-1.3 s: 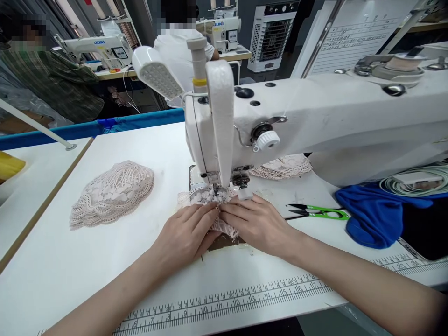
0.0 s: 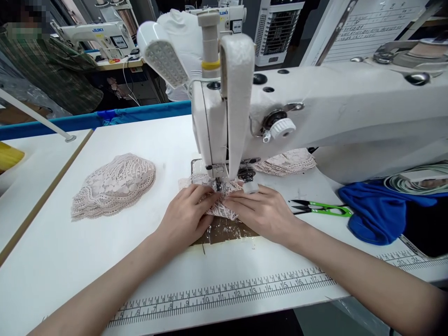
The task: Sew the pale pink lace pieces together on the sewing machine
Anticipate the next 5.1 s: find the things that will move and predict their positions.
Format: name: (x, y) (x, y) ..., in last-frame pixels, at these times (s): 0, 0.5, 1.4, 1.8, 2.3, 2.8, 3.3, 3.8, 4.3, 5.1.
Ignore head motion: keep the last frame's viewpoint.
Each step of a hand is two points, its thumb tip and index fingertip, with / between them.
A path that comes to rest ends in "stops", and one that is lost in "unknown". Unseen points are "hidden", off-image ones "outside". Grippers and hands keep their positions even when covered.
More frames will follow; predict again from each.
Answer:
pale pink lace piece: (220, 200) (221, 193) (221, 198) (218, 192) (212, 186) (206, 181) (200, 170) (189, 211) (222, 261) (235, 265)
left hand: (211, 205)/(222, 194) (212, 199)/(218, 205) (210, 209)/(224, 199) (212, 216)/(224, 205) (214, 212)/(221, 200) (215, 210)/(221, 197) (213, 201)/(218, 188) (231, 251)/(230, 246) (205, 208)/(205, 209) (215, 217)/(216, 217)
right hand: (238, 200)/(226, 203) (231, 201)/(226, 204) (236, 205)/(227, 208) (234, 202)/(226, 205) (235, 200)/(225, 199) (237, 197)/(224, 196) (239, 195)/(226, 193) (226, 220)/(208, 216) (240, 227)/(234, 235) (222, 217)/(220, 214)

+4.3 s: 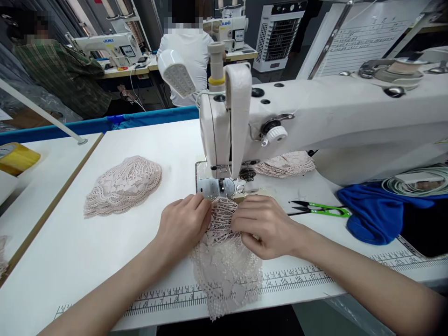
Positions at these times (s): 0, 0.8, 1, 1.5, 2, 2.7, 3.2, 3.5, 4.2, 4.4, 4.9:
pale pink lace piece: (225, 257) (237, 260) (237, 259) (237, 261) (236, 261) (237, 261) (238, 261) (239, 264) (254, 255) (257, 250) (250, 240)
left hand: (209, 207)/(208, 208) (218, 215)/(219, 215) (216, 215)/(217, 216) (214, 215)/(217, 220) (214, 215)/(217, 218) (215, 216)/(221, 217) (216, 218)/(225, 211) (216, 216)/(223, 217) (222, 218)/(228, 210) (223, 222)/(233, 214) (223, 214)/(230, 204)
right hand: (241, 225)/(236, 233) (225, 215)/(223, 213) (232, 214)/(225, 209) (236, 217)/(229, 214) (236, 215)/(227, 211) (235, 215)/(229, 213) (238, 214)/(231, 215) (241, 221)/(233, 226) (233, 199)/(230, 203) (239, 197)/(233, 201) (229, 207)/(227, 193)

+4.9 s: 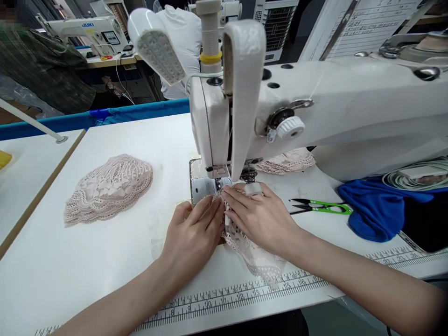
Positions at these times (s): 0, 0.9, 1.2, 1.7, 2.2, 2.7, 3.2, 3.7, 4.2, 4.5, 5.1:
pale pink lace piece: (251, 245) (248, 237) (248, 231) (238, 218) (236, 192) (234, 195) (234, 194) (240, 190) stops
left hand: (221, 217)/(228, 206) (222, 213)/(229, 201) (220, 211)/(226, 200) (212, 218)/(225, 201) (217, 196)/(221, 203) (226, 225)/(228, 211) (226, 223)/(226, 208) (226, 216)/(224, 200) (226, 219)/(223, 206) (225, 216)/(223, 202) (223, 213)/(221, 197)
right hand: (227, 209)/(224, 193) (230, 203)/(225, 190) (229, 200)/(226, 192) (230, 224)/(232, 212) (242, 195)/(233, 198) (238, 211)/(229, 211) (237, 208)/(229, 210) (236, 200)/(227, 199) (229, 210)/(225, 202) (229, 209)/(224, 199) (228, 207)/(224, 195)

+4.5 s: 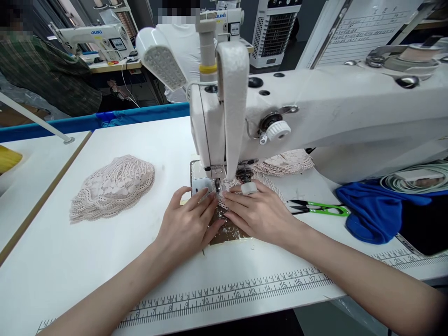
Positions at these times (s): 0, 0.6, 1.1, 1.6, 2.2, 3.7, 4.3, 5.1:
pale pink lace piece: (239, 189) (240, 188) (240, 186) (239, 185) (240, 203) (194, 198) stops
left hand: (223, 215)/(221, 202) (221, 212)/(220, 196) (221, 210)/(221, 195) (219, 207)/(221, 194) (227, 217)/(229, 200) (213, 206)/(216, 189) (220, 218)/(220, 198) (217, 224)/(222, 199)
right hand: (227, 208)/(222, 198) (226, 207)/(223, 195) (227, 204)/(223, 194) (226, 202)/(223, 192) (239, 190)/(231, 187) (240, 207)/(223, 206) (240, 201)/(225, 194) (240, 202)/(225, 195)

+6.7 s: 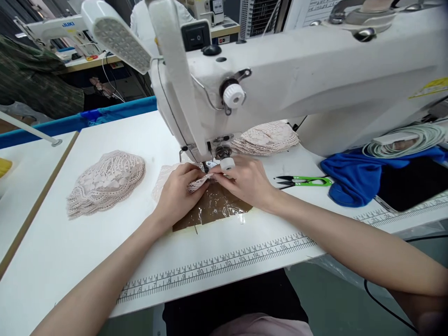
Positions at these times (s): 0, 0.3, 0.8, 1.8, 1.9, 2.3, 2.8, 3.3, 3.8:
pale pink lace piece: (186, 181) (185, 182) (182, 173) (174, 171) (174, 171) (171, 168) (170, 165) (165, 161) (168, 184)
left hand: (208, 181)/(207, 178) (207, 185)/(209, 182) (203, 196)/(213, 185) (201, 193)/(211, 185) (201, 192)/(211, 184) (204, 193)/(210, 185) (202, 190)/(210, 182) (202, 183)/(206, 173) (175, 172)/(177, 156)
right hand: (214, 172)/(214, 174) (216, 180)/(213, 184) (221, 188)/(215, 193) (220, 181)/(212, 184) (220, 182)/(213, 184) (219, 185)/(211, 183) (219, 180)/(212, 179) (217, 181)/(215, 179) (216, 183)/(211, 178)

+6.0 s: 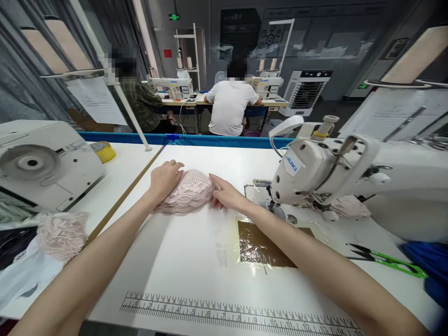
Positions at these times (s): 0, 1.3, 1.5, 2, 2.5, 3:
pale pink lace piece: hidden (316, 237) (329, 287) (295, 293) (280, 275) (289, 275)
left hand: (184, 169)/(185, 167) (291, 256)/(306, 232) (297, 265)/(299, 273) (301, 260)/(290, 269) (277, 239)/(275, 241) (278, 240)/(281, 245)
right hand: (214, 195)/(208, 175) (321, 249)/(323, 258) (357, 290)/(341, 286) (308, 265)/(290, 248) (294, 243)/(291, 247) (302, 247)/(296, 246)

